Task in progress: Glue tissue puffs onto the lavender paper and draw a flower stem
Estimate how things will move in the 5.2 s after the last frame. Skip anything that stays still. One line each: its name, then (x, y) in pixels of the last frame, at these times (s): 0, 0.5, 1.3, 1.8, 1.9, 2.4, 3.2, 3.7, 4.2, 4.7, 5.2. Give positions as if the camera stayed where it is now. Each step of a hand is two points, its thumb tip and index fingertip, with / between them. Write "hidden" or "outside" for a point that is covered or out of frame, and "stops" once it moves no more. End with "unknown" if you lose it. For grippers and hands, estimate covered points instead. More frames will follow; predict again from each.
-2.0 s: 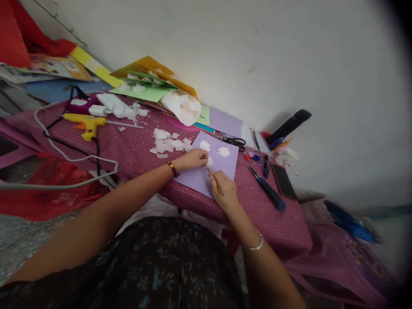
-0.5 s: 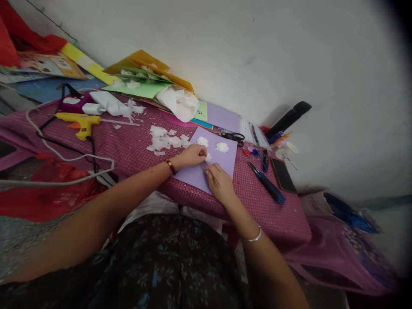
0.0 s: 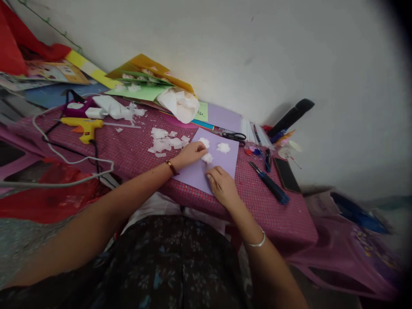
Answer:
pointed wooden stick: (210, 171) (221, 168) (223, 166) (256, 154) (251, 156) (237, 168) stops
left hand: (206, 151)/(204, 153) (208, 160)/(209, 156) (199, 157)/(201, 154) unknown
right hand: (209, 176)/(205, 178) (223, 170)/(217, 173) (225, 170)/(220, 171) (257, 152)/(253, 154) (252, 153)/(249, 154) (245, 172)/(238, 161) (214, 160)/(213, 158) (199, 160)/(202, 164) (215, 164)/(218, 172) (217, 162)/(218, 169) (214, 156)/(216, 163)

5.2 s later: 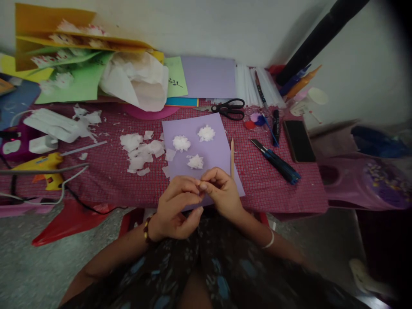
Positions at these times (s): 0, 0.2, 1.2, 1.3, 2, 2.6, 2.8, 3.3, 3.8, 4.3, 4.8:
lavender paper with white tissue puffs: (200, 157) (200, 157) (200, 157) (200, 157) (200, 157) (200, 157) (200, 157) (200, 157) (200, 157) (198, 156) (201, 138)
left hand: (198, 207)/(205, 206) (193, 199)/(200, 197) (198, 198)/(201, 199) (199, 199)/(203, 200) (201, 203)/(203, 185) (209, 209)/(215, 195) (203, 195)/(204, 183) (184, 172)/(185, 176) (199, 193)/(200, 192) (197, 203)/(208, 196) (195, 181)/(200, 173)
right hand: (198, 184)/(204, 184) (195, 189)/(203, 187) (201, 184)/(201, 185) (202, 184)/(202, 185) (204, 186)/(208, 191) (207, 188)/(211, 190) (211, 179)/(212, 190) (201, 189)/(202, 192) (195, 190)/(200, 193) (214, 185)/(214, 188) (210, 186)/(210, 190)

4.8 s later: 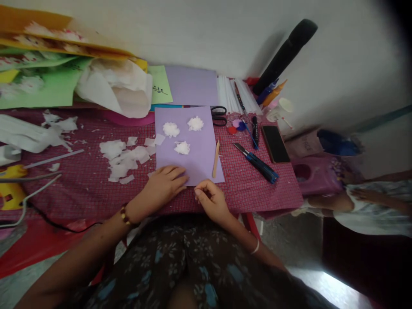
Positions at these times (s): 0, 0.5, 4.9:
left hand: (182, 187)/(187, 179) (191, 211)/(198, 192) (195, 157)/(187, 169)
right hand: (196, 191)/(196, 195) (195, 191)/(191, 190) (190, 152)/(194, 163)

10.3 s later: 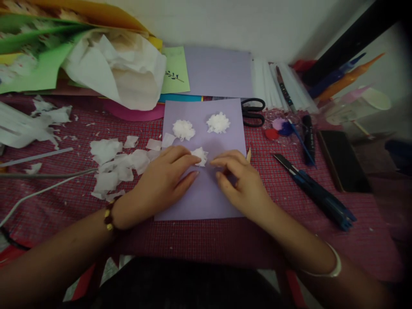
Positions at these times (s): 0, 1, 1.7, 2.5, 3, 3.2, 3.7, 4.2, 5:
pointed wooden stick: (249, 157) (249, 157) (249, 157) (249, 157) (243, 180) (253, 173) (279, 169) (177, 171) (107, 123)
blue and black utility knife: (316, 192) (316, 192) (316, 192) (316, 192) (316, 192) (316, 192) (316, 192) (307, 181) (290, 160)
left hand: (196, 173)/(200, 164) (193, 168)/(192, 171) (199, 173)/(199, 171) (202, 166)/(205, 152) (194, 167)/(200, 142) (195, 164)/(196, 139) (206, 194)/(208, 192) (184, 158)/(200, 177) (119, 112)/(140, 134)
right hand: (220, 175)/(210, 168) (214, 175)/(202, 171) (215, 176)/(208, 174) (221, 168)/(212, 165) (243, 178)/(249, 152) (259, 184)/(255, 160) (275, 176)/(280, 156) (267, 194)/(261, 175) (291, 175)/(293, 153)

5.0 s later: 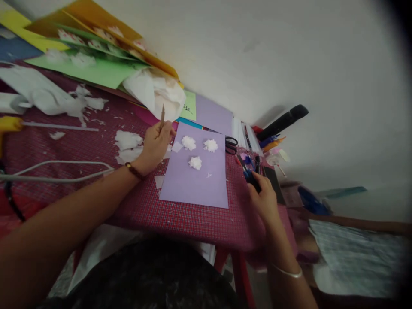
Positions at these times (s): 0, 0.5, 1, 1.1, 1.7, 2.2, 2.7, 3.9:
pointed wooden stick: (162, 123) (168, 128) (168, 128) (169, 127) (167, 126) (184, 142) (187, 146) (186, 135)
blue and black utility knife: (249, 176) (244, 182) (258, 198) stops
left hand: (173, 120)/(174, 135) (183, 134)/(167, 143) (183, 136)/(170, 145) (181, 131)/(171, 145) (178, 125)/(177, 144) (183, 145)/(179, 152) (186, 149)/(181, 159) (190, 144)/(192, 139)
right hand: (249, 184)/(251, 172) (245, 187)/(244, 180) (265, 179)/(261, 176) (260, 176)/(256, 173) (241, 164)/(236, 162) (226, 164)/(224, 158) (223, 167)/(222, 159) (224, 164)/(220, 163)

